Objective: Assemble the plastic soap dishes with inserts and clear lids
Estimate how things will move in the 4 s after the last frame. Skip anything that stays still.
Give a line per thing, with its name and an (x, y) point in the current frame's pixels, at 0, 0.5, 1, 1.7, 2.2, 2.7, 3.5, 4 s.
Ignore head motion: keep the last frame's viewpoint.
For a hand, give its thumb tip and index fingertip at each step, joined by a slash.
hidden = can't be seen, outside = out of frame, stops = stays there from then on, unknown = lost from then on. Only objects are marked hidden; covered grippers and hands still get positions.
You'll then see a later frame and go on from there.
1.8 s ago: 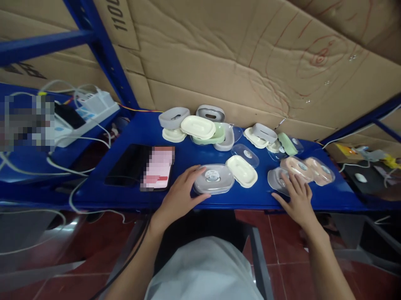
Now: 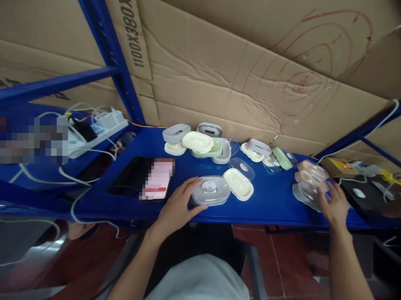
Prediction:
gray soap dish with clear lid: (211, 190) (235, 205) (328, 166) (318, 168) stops
cream soap dish base: (238, 184) (238, 184) (238, 184) (238, 184) (228, 186) (207, 184) (206, 190) (206, 191)
gray slotted insert: (222, 151) (222, 151) (222, 151) (222, 151) (222, 151) (222, 150) (212, 179) (207, 183)
green slotted insert: (282, 158) (282, 158) (282, 158) (280, 156) (286, 171) stops
left hand: (202, 204)/(203, 181) (226, 223)/(227, 189) (205, 204)/(210, 191) (207, 206)/(210, 198) (223, 201)/(226, 199) (200, 197)/(204, 195) (200, 199)/(201, 176) (201, 199)/(204, 187)
right hand: (318, 189)/(322, 182) (234, 224)/(236, 201) (325, 167)/(336, 163) (275, 167)/(276, 159) (239, 185)/(237, 172) (222, 168)/(221, 157) (230, 193)/(220, 190) (219, 199)/(205, 192)

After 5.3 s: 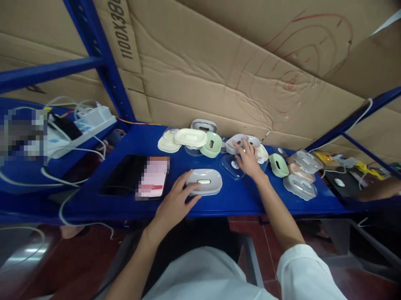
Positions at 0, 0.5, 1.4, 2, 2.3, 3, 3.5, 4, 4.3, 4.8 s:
cream soap dish base: (204, 187) (208, 190) (209, 192) (210, 195) (207, 194) (209, 192) (268, 177) (308, 179) stops
gray slotted insert: (204, 180) (209, 183) (210, 186) (211, 189) (208, 188) (209, 187) (268, 173) (308, 175) (306, 175) (310, 175)
clear lid with sticker: (233, 165) (209, 181) (210, 184) (210, 187) (208, 186) (209, 184) (268, 170) (308, 172) (307, 173) (311, 173)
clear lid with sticker: (259, 163) (259, 163) (259, 163) (259, 163) (259, 163) (259, 163) (259, 163) (259, 163) (259, 163) (249, 169)
left hand: (199, 195)/(202, 186) (200, 198)/(195, 172) (200, 199)/(200, 178) (202, 202)/(201, 181) (202, 201)/(201, 181) (200, 199)/(200, 179) (200, 198)/(200, 177) (200, 196)/(202, 186) stops
right hand: (237, 156)/(235, 146) (223, 192)/(214, 182) (215, 201)/(205, 190) (214, 204)/(202, 192) (213, 203)/(205, 188) (245, 180)/(250, 164) (266, 185)/(280, 168) (300, 180)/(316, 175) (298, 175)/(310, 168) (254, 177)/(253, 166)

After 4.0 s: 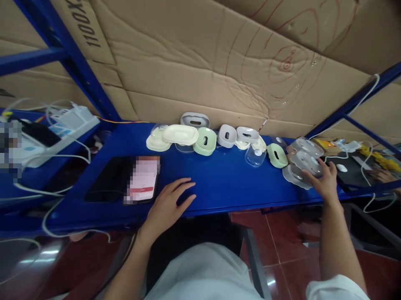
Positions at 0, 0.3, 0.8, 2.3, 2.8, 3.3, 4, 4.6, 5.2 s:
green slotted insert: (277, 155) (277, 155) (277, 155) (250, 175) (220, 186) (205, 181) (202, 181) (208, 185) (208, 183)
cream soap dish base: (181, 134) (181, 134) (181, 134) (187, 152) (201, 188) (206, 189) stops
clear lid with sticker: (256, 155) (256, 155) (242, 161) (236, 160) (236, 160) (236, 160) (233, 163) (223, 170) (208, 181)
left hand: (192, 195)/(194, 184) (192, 195)/(194, 184) (192, 193)/(196, 183) (191, 165)/(196, 161) (205, 204)/(201, 178) (200, 198)/(200, 174) (199, 197)/(199, 179) (199, 199)/(199, 183) (197, 196)/(194, 172)
right hand: (299, 169)/(315, 162) (297, 164)/(308, 156) (250, 169)/(248, 158) (247, 189)/(245, 177) (216, 204)/(208, 191) (209, 200)/(193, 190) (233, 173)/(234, 159) (226, 180)/(224, 172) (215, 199)/(214, 177)

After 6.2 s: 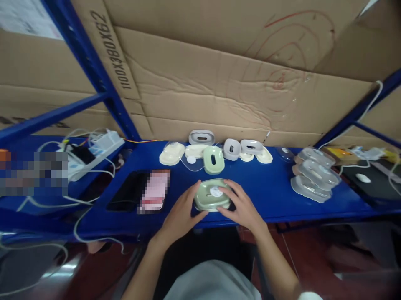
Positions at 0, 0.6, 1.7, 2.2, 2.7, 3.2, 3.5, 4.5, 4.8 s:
clear lid with sticker: (214, 193) (217, 192) (225, 211) (225, 183) (215, 181) (215, 181) (215, 181) (213, 194) (209, 199)
left hand: (208, 208)/(204, 181) (207, 209)/(206, 184) (209, 211)/(212, 195) (205, 209)/(212, 200) (207, 211)/(212, 203) (205, 214)/(202, 185) (205, 221)/(202, 186) (209, 217)/(202, 182) (207, 222)/(208, 188)
right hand: (223, 208)/(222, 190) (223, 206)/(220, 188) (238, 200)/(230, 192) (235, 194)/(229, 181) (225, 209)/(222, 186) (227, 212)/(222, 190) (230, 211)/(223, 193) (220, 215)/(212, 197) (216, 221)/(207, 203)

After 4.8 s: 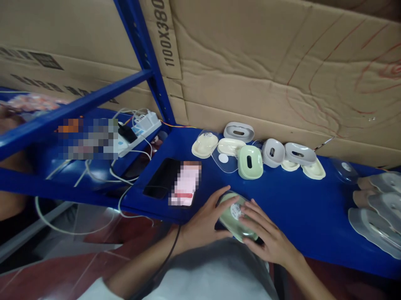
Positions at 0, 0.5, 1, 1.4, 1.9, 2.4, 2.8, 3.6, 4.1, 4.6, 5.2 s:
green slotted insert: (238, 217) (233, 209) (233, 206) (289, 202) (306, 185) (312, 186) stops
cream soap dish base: (237, 224) (232, 217) (233, 213) (287, 209) (304, 190) (312, 193) stops
clear lid with sticker: (238, 212) (234, 207) (234, 203) (291, 200) (308, 183) (315, 184) stops
green slotted insert: (250, 163) (250, 163) (250, 163) (250, 163) (250, 163) (245, 192) (233, 205) (224, 202) (239, 211) (239, 213) (236, 209)
cream soap dish base: (231, 147) (231, 147) (231, 147) (231, 147) (231, 147) (231, 147) (231, 147) (242, 149) (247, 224) (240, 222) (236, 217)
clear lid with sticker: (224, 160) (224, 160) (224, 160) (224, 160) (224, 160) (224, 160) (224, 160) (224, 160) (224, 160) (224, 160) (268, 187)
left hand: (231, 235)/(238, 198) (229, 226)/(230, 192) (228, 220)/(229, 189) (226, 216)/(232, 194) (243, 204)/(252, 184) (245, 217)/(243, 208) (224, 222)/(232, 223) (216, 227)/(219, 220) (232, 235)/(234, 227) (234, 233)/(233, 229) (226, 225)/(231, 223)
right hand: (242, 239)/(237, 220) (240, 229)/(239, 208) (238, 226)/(235, 203) (291, 220)/(296, 199) (297, 196)/(295, 174) (272, 171)/(267, 159) (256, 188)/(239, 180) (252, 168)/(249, 164) (255, 241)/(252, 231) (253, 221)/(246, 208) (274, 208)/(270, 202)

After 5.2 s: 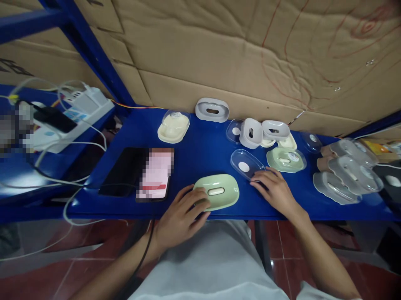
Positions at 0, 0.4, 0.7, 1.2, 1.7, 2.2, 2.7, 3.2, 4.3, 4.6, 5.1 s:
green slotted insert: (216, 191) (220, 191) (217, 192) (218, 190) (216, 191) (218, 190) (222, 185) (203, 153) stops
cream soap dish base: (217, 199) (220, 199) (217, 200) (218, 197) (217, 198) (219, 198) (222, 194) (203, 162) stops
clear lid with sticker: (247, 165) (223, 185) (212, 188) (215, 187) (213, 185) (217, 185) (223, 185) (204, 149) stops
gray slotted insert: (212, 110) (212, 110) (212, 110) (212, 110) (212, 110) (212, 110) (212, 110) (212, 110) (245, 176) (246, 175) (254, 175)
cream soap dish base with loose clear lid: (174, 127) (174, 127) (174, 127) (174, 127) (174, 127) (174, 127) (174, 127) (174, 127) (174, 127) (177, 126) (176, 117)
left hand: (207, 208)/(212, 206) (208, 209)/(213, 195) (208, 209)/(210, 197) (208, 210)/(209, 189) (206, 209)/(206, 195) (208, 210)/(211, 198) (205, 205)/(214, 194) (200, 205)/(213, 196) (202, 145)/(202, 129) (188, 122)/(170, 109) (183, 122)/(167, 102)
right hand: (253, 184)/(251, 179) (246, 170)/(239, 161) (230, 208)/(217, 190) (224, 210)/(211, 196) (229, 211)/(221, 191) (235, 205)/(228, 186) (232, 200)/(230, 179) (217, 151)/(212, 132) (240, 188)/(242, 178) (237, 194)/(238, 178) (211, 180)/(205, 163)

